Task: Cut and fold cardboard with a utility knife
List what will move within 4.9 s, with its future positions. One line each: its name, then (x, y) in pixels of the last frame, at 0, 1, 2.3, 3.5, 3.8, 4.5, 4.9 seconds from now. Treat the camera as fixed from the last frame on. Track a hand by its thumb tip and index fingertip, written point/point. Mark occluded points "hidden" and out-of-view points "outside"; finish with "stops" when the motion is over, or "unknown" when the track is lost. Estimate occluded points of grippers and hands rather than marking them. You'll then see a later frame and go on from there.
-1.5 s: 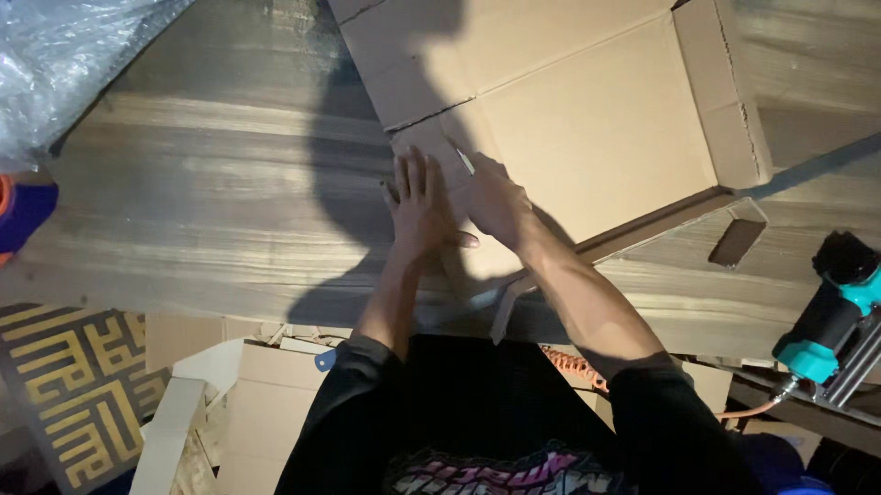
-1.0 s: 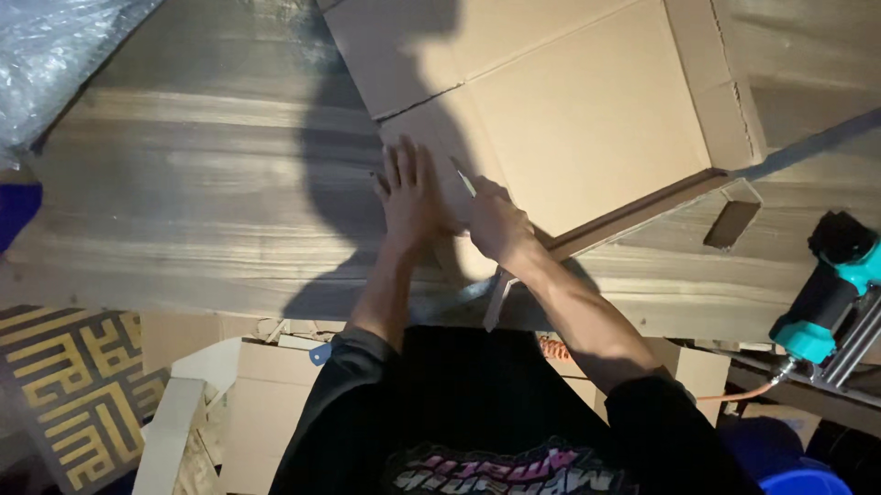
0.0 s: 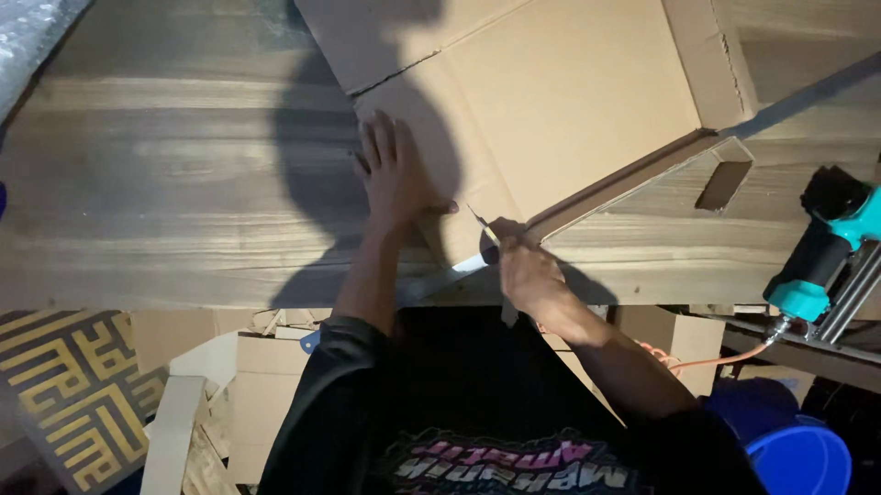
large flattened cardboard box: (530, 89) (527, 82) (546, 34) (538, 36) (564, 20) outside (497, 5)
yellow and black utility knife: (490, 234) (538, 180) (510, 180) (524, 130) (551, 138) (625, 136) (623, 138)
left hand: (452, 207)/(398, 120) (447, 162)/(415, 157) (496, 121)/(506, 153) (479, 160)/(485, 183) (413, 130)/(443, 132) outside (499, 139)/(482, 127)
right hand: (508, 258)/(514, 259) (518, 235)/(547, 215) (525, 219)/(541, 203) (506, 156)/(522, 146) (559, 167)/(560, 160) (641, 147)/(645, 125) (660, 132)/(655, 119)

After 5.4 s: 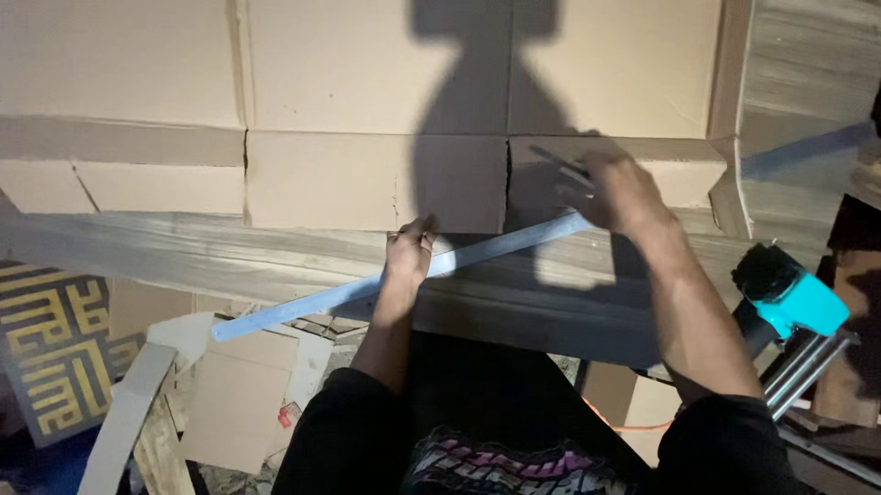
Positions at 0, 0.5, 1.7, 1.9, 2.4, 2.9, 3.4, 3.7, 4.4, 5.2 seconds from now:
large flattened cardboard box: (379, 89) (373, 89) (405, 67) (414, 69) (419, 78) (406, 81) (396, 81) (401, 75) (398, 66) (402, 53)
yellow and black utility knife: (566, 168) (530, 179) hidden hidden (522, 252) stops
left hand: (433, 218)/(426, 218) (419, 230)/(413, 211) (507, 229)/(504, 135) (519, 217)/(529, 118) (508, 204)/(527, 153) (482, 195)/(495, 172) (480, 190)/(482, 183) (479, 184)/(480, 179) (484, 170)/(472, 175) (487, 174)/(486, 165)
right hand: (565, 190)/(582, 172) (537, 190)/(550, 186) (514, 225)/(518, 220) (522, 232)/(516, 225) (506, 242)/(509, 206) (498, 224)/(509, 223) (502, 220)/(508, 223) (508, 202)/(508, 220) (499, 173)/(528, 152) (491, 181)/(487, 153)

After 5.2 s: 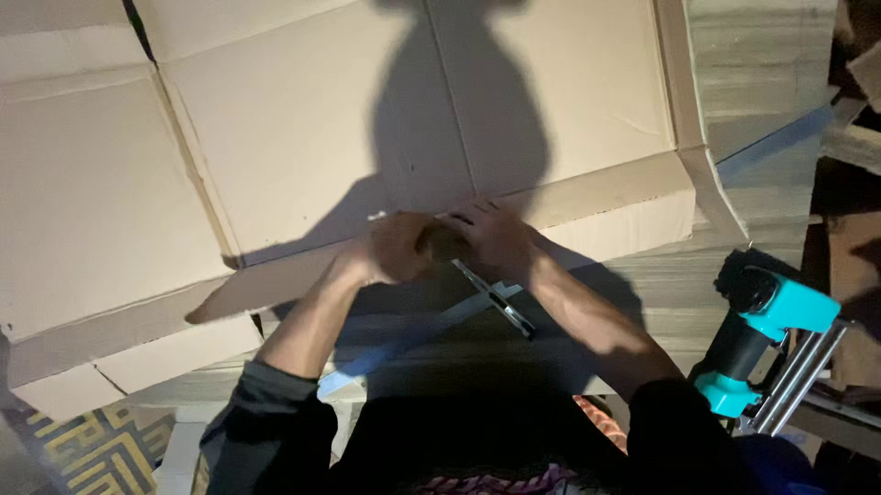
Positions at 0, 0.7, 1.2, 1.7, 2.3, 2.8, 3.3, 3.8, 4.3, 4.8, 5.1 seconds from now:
large flattened cardboard box: (330, 151) (330, 146) (328, 150) (330, 148) (318, 148) (304, 140) (307, 147) (301, 145) (316, 143) (305, 143) (305, 144)
left hand: (439, 252)/(439, 237) (429, 238)/(429, 213) (423, 234)/(428, 219) (425, 229)/(428, 212) (305, 254)/(299, 246) (306, 228)/(298, 218) (305, 224)/(307, 231) (265, 247)/(264, 245) (273, 244)/(273, 233) (262, 226)/(265, 228) (281, 227)/(270, 235)
right hand: (450, 245)/(440, 219) (440, 230)/(436, 207) (432, 229)/(435, 215) (424, 220)/(446, 221) (393, 223)/(404, 220) (382, 199)/(392, 208) (383, 211)/(385, 209) (384, 269)/(394, 237) (368, 225)/(384, 203) (318, 208)/(322, 203) (323, 209)/(334, 213)

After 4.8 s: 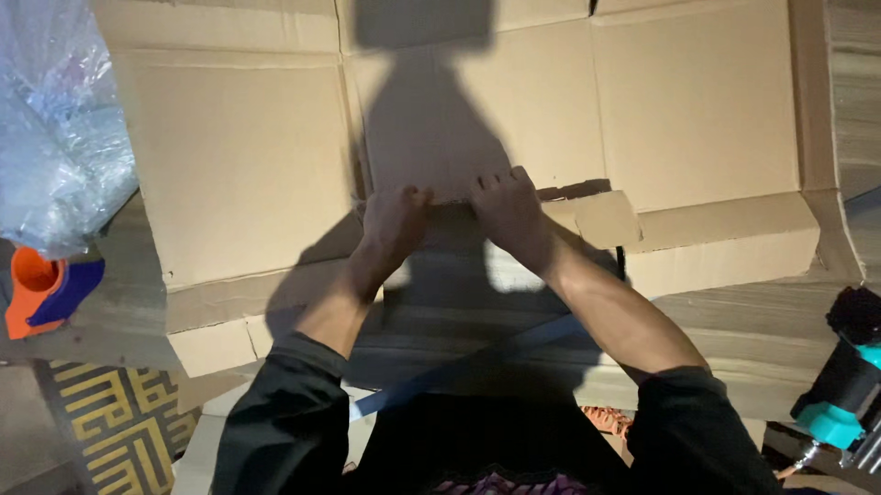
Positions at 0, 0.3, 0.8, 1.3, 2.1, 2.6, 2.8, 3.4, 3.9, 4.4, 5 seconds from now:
large flattened cardboard box: (479, 138) (474, 139) (473, 134) (475, 128) (515, 84) (503, 119) (505, 116) (508, 122) (546, 128) (552, 131) (536, 141)
left hand: (418, 209)/(420, 212) (431, 213)/(421, 219) (427, 244)/(427, 238) (417, 219)/(388, 224) (467, 196)/(446, 178) (392, 298)/(367, 280) (395, 297)/(385, 289) (351, 275)/(337, 257) (402, 288)/(411, 247) (469, 328)/(476, 286) (379, 323)/(379, 316)
right hand: (475, 199)/(481, 194) (476, 200)/(485, 206) (455, 235)/(464, 223) (437, 218)/(454, 213) (570, 127)/(590, 133) (449, 274)/(440, 224) (453, 240)/(454, 230) (443, 296)/(455, 220) (464, 291)/(462, 212) (474, 281)/(477, 224) (569, 239)/(571, 244)

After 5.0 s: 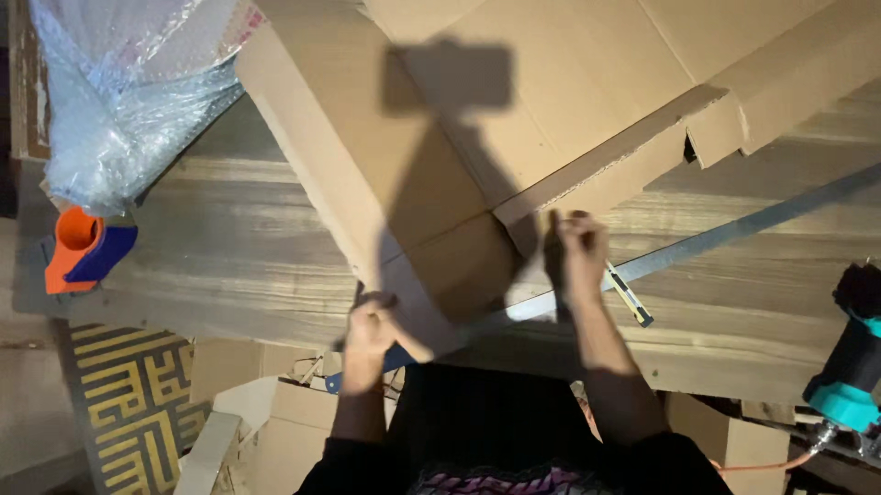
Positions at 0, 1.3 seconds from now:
large flattened cardboard box: (537, 124) (588, 80)
left hand: (388, 295)/(387, 289) (674, 48)/(604, 101)
right hand: (569, 214)/(571, 219) (814, 99)/(750, 70)

